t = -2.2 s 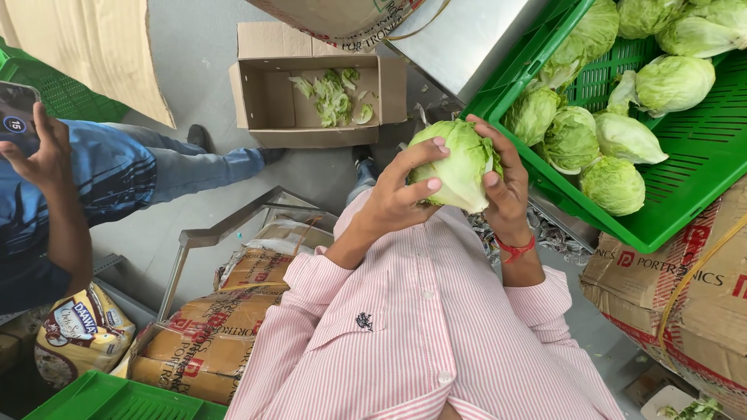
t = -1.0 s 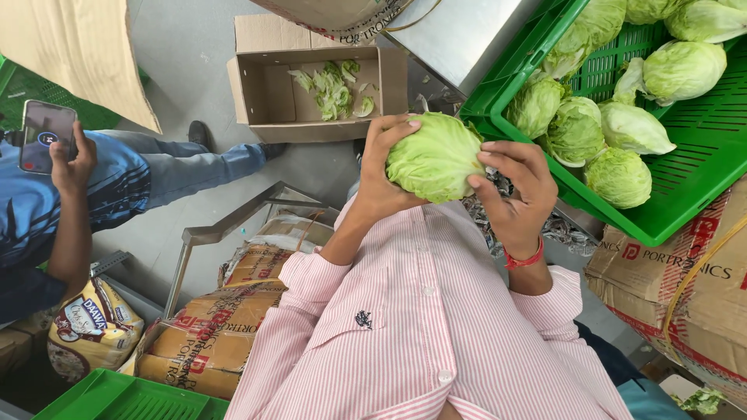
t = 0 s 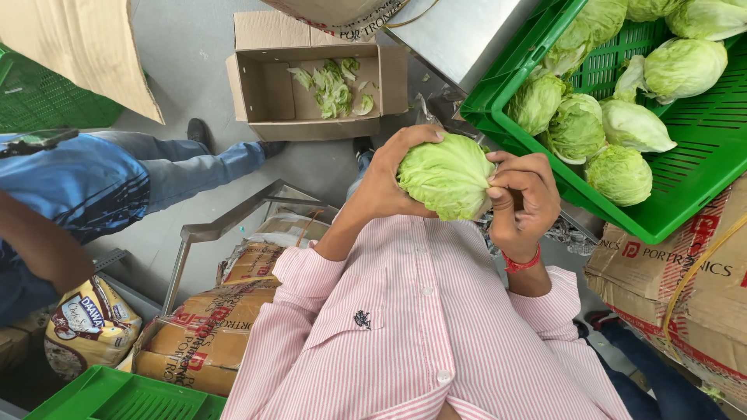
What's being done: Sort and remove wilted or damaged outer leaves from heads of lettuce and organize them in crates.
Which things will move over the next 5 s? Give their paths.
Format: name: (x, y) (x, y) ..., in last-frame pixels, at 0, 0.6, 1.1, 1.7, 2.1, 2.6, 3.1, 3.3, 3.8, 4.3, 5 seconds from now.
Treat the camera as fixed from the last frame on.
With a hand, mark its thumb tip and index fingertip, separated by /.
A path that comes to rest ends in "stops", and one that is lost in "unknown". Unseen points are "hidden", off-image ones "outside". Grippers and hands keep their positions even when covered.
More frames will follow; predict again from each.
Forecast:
round pale green lettuce head: (445, 175) (432, 175) (426, 173) (416, 171) (340, 138) (342, 141) (443, 142) (510, 122) (616, 62) (606, 71) (592, 70)
large leafy green lettuce head: (599, 19) (599, 19) (599, 19) (599, 19) (599, 19) (599, 19) (599, 19) (599, 19) (599, 19) (599, 19) outside
small torn lettuce leaf strip: hidden (482, 195) (482, 192) (490, 144) (421, 151) hidden hidden hidden hidden hidden hidden
left hand: (440, 212)/(438, 138) (424, 211)/(419, 136) (426, 215)/(413, 138) (412, 205)/(405, 145) (359, 172)/(305, 119) (354, 170)/(307, 122) (437, 192)/(414, 103) (452, 190)/(437, 95) (430, 155)/(421, 110) (427, 145)/(426, 115) (386, 113)/(387, 96)
right hand: (487, 180)/(492, 179) (495, 181)/(489, 177) (496, 172)/(490, 173) (485, 137)/(480, 131) (429, 144)/(423, 134) (413, 124)/(402, 119) (465, 168)/(464, 110) (534, 148)/(546, 96) (602, 85)/(649, 62) (606, 81)/(625, 74) (609, 6)/outside

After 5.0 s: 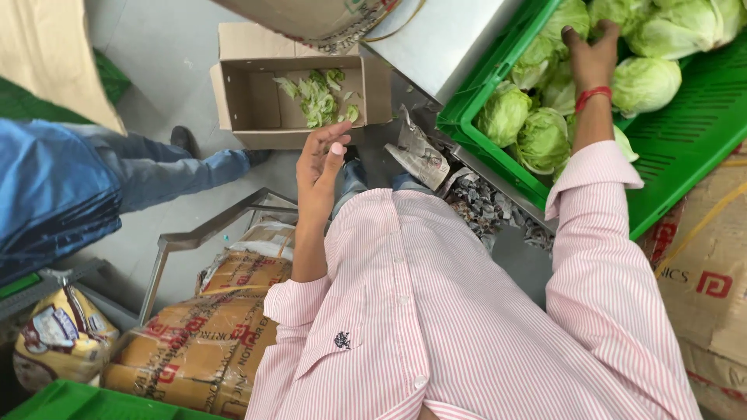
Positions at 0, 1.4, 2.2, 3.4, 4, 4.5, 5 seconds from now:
large leafy green lettuce head: (567, 22) (485, 131) (388, 180) (366, 174) (365, 175) (357, 181) (372, 170)
left hand: (336, 145)/(339, 128) (379, 175)/(387, 152) (351, 192)/(375, 151) (389, 227)/(320, 143) (322, 174)/(364, 151) (346, 211)/(344, 143) (306, 172)/(355, 139)
right hand: (568, 29)/(599, 18) (540, 147)/(463, 120) (391, 230)/(441, 159) (406, 202)/(421, 157) (398, 226)/(414, 193) (359, 231)/(374, 210) (370, 230)/(388, 187)

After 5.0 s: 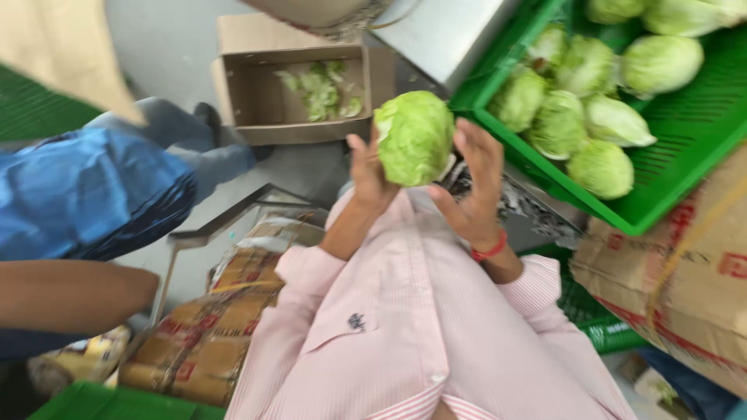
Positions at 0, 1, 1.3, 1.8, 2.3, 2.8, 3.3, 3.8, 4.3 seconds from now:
large leafy green lettuce head: (414, 138) (655, 27) (556, 32) (560, 41) stops
pale oval lettuce head with brown stem: (662, 64) (662, 64) (662, 64) (636, 52) (652, 47) (706, 47) (675, 104) (537, 171) (531, 147)
large pale lettuce leaf: hidden hidden hidden hidden hidden hidden (719, 183) (566, 180) (614, 165)
left hand: (348, 140)/(393, 109) (421, 128)/(442, 116) (421, 130)/(446, 125) (411, 117)/(434, 118) (428, 115)/(448, 119) (449, 119)/(466, 124) (490, 134)/(501, 124) (517, 199)/(541, 125) (516, 189)/(508, 91)
right hand: (423, 194)/(445, 145) (600, 50)/(690, 8) (541, 46)/(568, 7) (629, 46)/(664, 29) (613, 73)/(688, 37) (662, 75)/outside (707, 156)/(680, 107) (531, 196)/(547, 156) (584, 172)/(588, 141)

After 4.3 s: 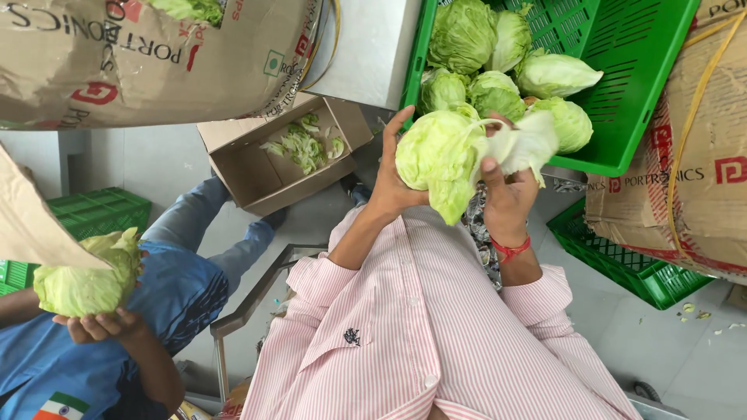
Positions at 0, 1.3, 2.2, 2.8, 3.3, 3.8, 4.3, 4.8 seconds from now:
pale oval lettuce head with brown stem: (439, 155) (288, 167) (326, 167) (354, 175) (338, 177) (340, 174) (342, 178) (326, 161)
large pale lettuce leaf: (523, 145) (407, 157) hidden hidden hidden hidden hidden hidden
small pale lettuce leaf scraps: hidden hidden hidden hidden (420, 160) (382, 188) (387, 197) (409, 225)
left hand: (445, 195)/(409, 108) (267, 194)/(296, 152) (316, 183)/(323, 156) (370, 191)/(349, 145) (326, 187)/(335, 155) (313, 183)/(340, 161) (328, 182)/(342, 159) (306, 170)/(327, 152)
right hand: (494, 162)/(496, 127) (397, 191)/(410, 185) (384, 169)/(375, 165) (389, 196)/(380, 183) (407, 171)/(407, 169) (365, 212)/(374, 191) (374, 211)/(377, 201) (401, 232)/(402, 242)

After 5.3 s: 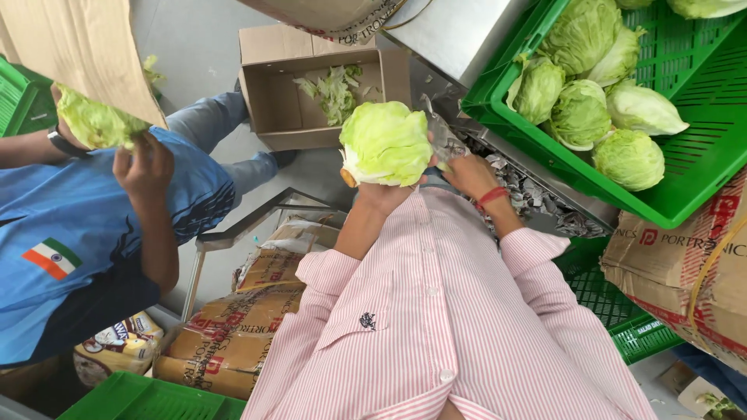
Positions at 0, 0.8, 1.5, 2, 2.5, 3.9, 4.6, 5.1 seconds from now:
pale oval lettuce head with brown stem: (385, 144) (480, 133) (744, 59) (678, 67) (662, 64) stops
small round lettuce head: (634, 3) hidden hidden hidden hidden outside (636, 102) (657, 110)
narrow wilted lettuce leaf scrap: (516, 85) (516, 85) (516, 85) (516, 85) (516, 85) (516, 85) (525, 44) (339, 66)
left hand: (366, 136)/(411, 121) (474, 201)/(470, 101) (470, 137)/(467, 108) (476, 127)/(475, 113) (512, 113)/(511, 105) (492, 99)/(490, 93) (539, 44)/(546, 32) (360, 59)/(353, 48)
right hand: (440, 170)/(449, 168) (500, 157)/(503, 101) (728, 74)/outside (686, 70)/(731, 43) (709, 62)/(741, 42) outside (642, 111)/(695, 83) (670, 131)/(722, 105)

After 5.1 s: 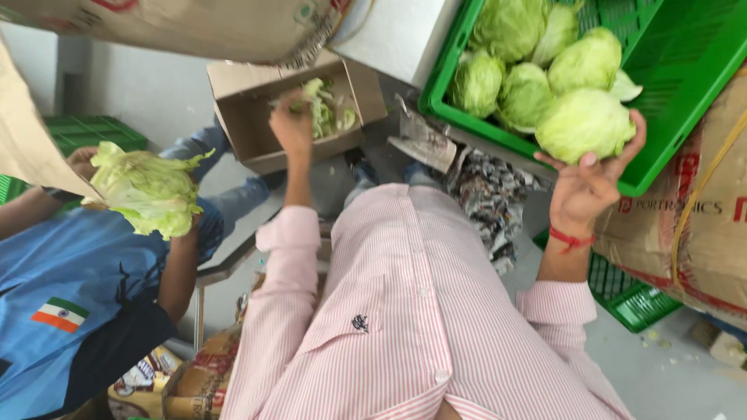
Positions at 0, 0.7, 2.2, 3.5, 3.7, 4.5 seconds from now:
small round lettuce head: (585, 125) (422, 154) (428, 154) (416, 183) (423, 158) (382, 153)
torn green outer lettuce leaf: hidden hidden (469, 162) (455, 178) (407, 242) (453, 182)
left hand: (310, 104)/(302, 95) (396, 149)/(418, 123) (445, 185)/(404, 121) (406, 200)/(415, 145) (429, 186)/(409, 138) (337, 137)/(397, 131)
right hand: (588, 153)/(635, 119) (426, 185)/(469, 122) (473, 162)/(476, 158) (475, 140)/(464, 142) (414, 224)/(414, 219) (424, 183)/(437, 162)

